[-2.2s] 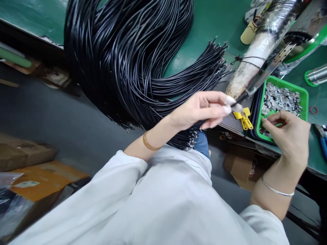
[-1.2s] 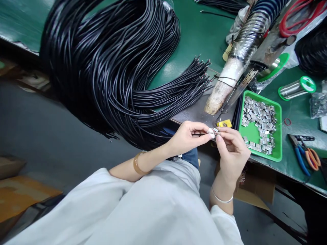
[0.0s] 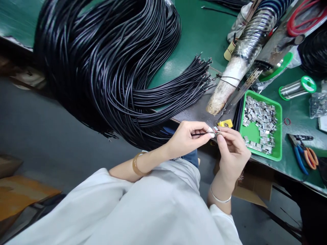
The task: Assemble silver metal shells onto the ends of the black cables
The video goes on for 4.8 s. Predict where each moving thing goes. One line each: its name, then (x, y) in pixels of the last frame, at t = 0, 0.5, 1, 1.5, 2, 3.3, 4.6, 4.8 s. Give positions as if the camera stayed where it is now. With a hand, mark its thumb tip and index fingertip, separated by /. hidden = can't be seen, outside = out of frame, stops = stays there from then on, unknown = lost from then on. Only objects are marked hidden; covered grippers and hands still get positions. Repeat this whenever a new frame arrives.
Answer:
black cable: (200, 134) (204, 134) (202, 129) (201, 126) (204, 125) (203, 128) (201, 129) (201, 131)
silver metal shell: (216, 129) (217, 128) (226, 130) (216, 128) (217, 127) (217, 128) (216, 131) (214, 134)
right hand: (218, 136)/(219, 134) (216, 136)/(217, 135) (226, 142)/(227, 137) (217, 139)/(221, 140) (216, 136)/(220, 137) (218, 133)/(220, 133) (218, 134)/(219, 133) (217, 137)/(218, 137)

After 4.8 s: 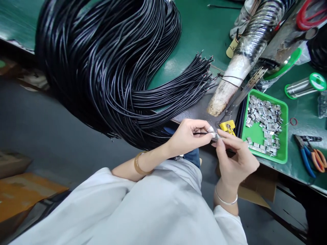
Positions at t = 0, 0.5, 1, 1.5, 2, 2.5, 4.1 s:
black cable: (201, 133) (200, 128) (201, 124) (200, 127) (206, 138) (202, 130) hidden
silver metal shell: (216, 136) (217, 128) (218, 124) (219, 127) (219, 139) (219, 133) hidden
thin solder wire: hidden hidden hidden (227, 119) (229, 122) hidden (259, 116)
left hand: (215, 137)/(212, 137) (215, 132)/(214, 134) (214, 125)/(217, 128) (213, 131)/(215, 133) (213, 139)/(214, 144) (215, 134)/(213, 137) (203, 152)/(202, 153)
right hand: (219, 139)/(220, 140) (218, 135)/(220, 133) (218, 131)/(221, 130) (218, 136)/(221, 136) (226, 135)/(229, 136) (238, 142)/(245, 137) (276, 154)/(286, 150)

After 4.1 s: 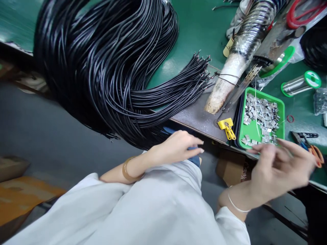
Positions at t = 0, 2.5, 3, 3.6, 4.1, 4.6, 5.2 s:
black cable: hidden (177, 93) (190, 146) (197, 134) (187, 116) (209, 141) (201, 128)
thin solder wire: (256, 112) (225, 116) (225, 116) (225, 116) hidden hidden hidden
left hand: (202, 150)/(201, 151) (176, 109)/(173, 105) (188, 158)/(194, 146) (207, 137)/(205, 138) (195, 120)/(196, 119) (218, 149)/(214, 149) (212, 129)/(207, 130)

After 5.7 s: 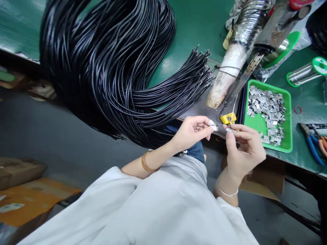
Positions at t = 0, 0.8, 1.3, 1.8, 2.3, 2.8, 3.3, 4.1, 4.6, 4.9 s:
black cable: (206, 125) (213, 130) (204, 127) (203, 121) (204, 117) (205, 116) (204, 117) (204, 120) (204, 122) (206, 129)
silver metal shell: (228, 129) (219, 125) (216, 126) (218, 121) (221, 120) (222, 116) (221, 116) (221, 119) (219, 122) (226, 129)
thin solder wire: (234, 110) (232, 116) (232, 119) (236, 113) hidden hidden hidden (230, 109) (230, 110) (229, 114)
left hand: (219, 131)/(214, 130) (216, 133)/(216, 136) (218, 130)/(213, 130) (216, 124)/(215, 126) (215, 121)/(215, 123) (218, 117)/(217, 120) (216, 118)/(215, 120) (215, 121)/(214, 123) (214, 124)/(214, 126) (223, 134)/(216, 132)
right hand: (227, 132)/(230, 134) (219, 133)/(219, 131) (224, 138)/(223, 135) (218, 133)/(220, 135) (220, 130)/(221, 131) (220, 127)/(221, 129) (220, 126)/(221, 125) (219, 125)/(223, 125) (219, 127)/(222, 127) (225, 131)/(229, 132)

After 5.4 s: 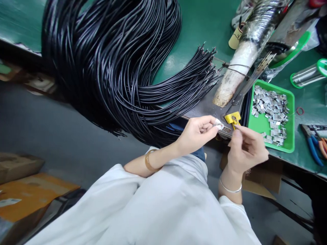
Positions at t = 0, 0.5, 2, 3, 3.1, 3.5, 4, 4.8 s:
black cable: (209, 127) (211, 120) (200, 133) hidden hidden hidden hidden hidden
black cable: hidden hidden hidden (168, 80) (198, 103) (209, 125) (210, 128) (212, 129)
silver metal shell: (222, 127) (223, 120) hidden hidden hidden hidden hidden hidden
silver metal shell: hidden hidden hidden hidden hidden (229, 126) (223, 125) (222, 127)
thin solder wire: hidden hidden hidden hidden (259, 110) (234, 113) (232, 112) hidden
left hand: (222, 127)/(220, 130) (221, 120)/(217, 123) (213, 133)/(213, 131) (190, 90)/(183, 78) (210, 113)/(207, 103) (222, 130)/(217, 129) (222, 131)/(222, 132) (229, 138)/(219, 138)
right hand: (236, 131)/(239, 128) (222, 127)/(225, 126) unknown

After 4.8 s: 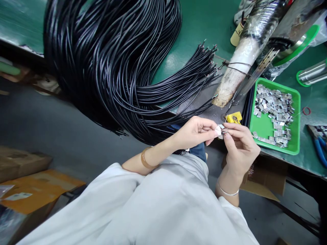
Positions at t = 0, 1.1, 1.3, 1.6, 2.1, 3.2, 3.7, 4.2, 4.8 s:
black cable: (211, 130) (209, 127) (209, 127) (210, 123) (210, 120) (210, 115) (211, 132) (206, 158) (191, 137)
silver metal shell: (221, 127) (237, 125) (224, 128) (227, 124) (225, 121) (227, 115) (227, 136) (216, 161) (200, 139)
thin solder wire: hidden (235, 114) (236, 112) (238, 110) (240, 106) hidden (266, 77) (263, 93) hidden
left hand: (227, 139)/(218, 139) (227, 134)/(220, 133) (229, 136)/(219, 134) (223, 127)/(221, 129) (223, 123)/(222, 127) (223, 119)/(224, 120) (217, 138)/(220, 140) (211, 161)/(211, 163) (197, 141)/(196, 140)
right hand: (223, 133)/(224, 131) (244, 136)/(242, 133) (234, 137)/(233, 135) (229, 133)/(233, 134) (224, 130)/(227, 131) (226, 121)/(226, 123) (258, 128)/(256, 124) (227, 124)/(238, 134) (226, 128)/(237, 137)

